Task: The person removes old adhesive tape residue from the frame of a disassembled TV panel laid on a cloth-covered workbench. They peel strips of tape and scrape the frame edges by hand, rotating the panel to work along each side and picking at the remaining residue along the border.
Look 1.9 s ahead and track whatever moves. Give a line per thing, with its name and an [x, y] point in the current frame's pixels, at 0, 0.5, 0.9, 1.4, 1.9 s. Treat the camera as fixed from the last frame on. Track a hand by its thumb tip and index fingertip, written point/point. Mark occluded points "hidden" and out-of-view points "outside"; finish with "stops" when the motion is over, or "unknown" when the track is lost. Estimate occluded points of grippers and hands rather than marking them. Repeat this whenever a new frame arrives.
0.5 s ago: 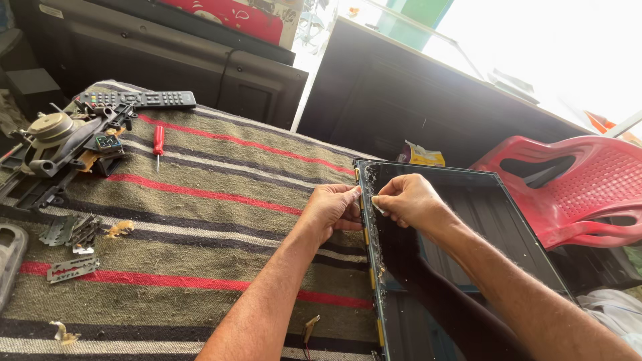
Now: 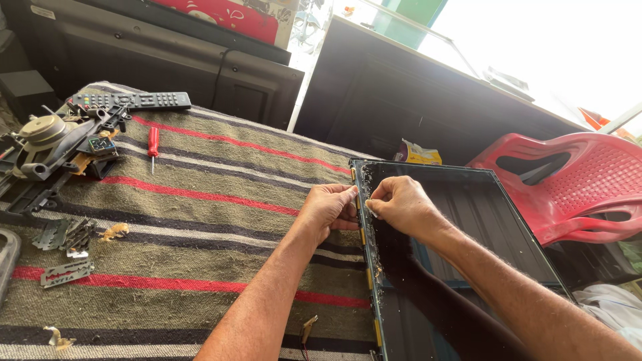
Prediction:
small razor blade scraper: [372, 211] [372, 227] [378, 206] [388, 201] [392, 170]
left hand: [355, 187]/[362, 194] [354, 188]/[360, 195] [357, 187]/[362, 194] [358, 186]/[362, 190] [355, 187]/[354, 176]
right hand: [370, 204]/[375, 204] [372, 222]/[376, 226] [377, 197]/[381, 199] [387, 193]/[389, 193] [389, 162]/[392, 167]

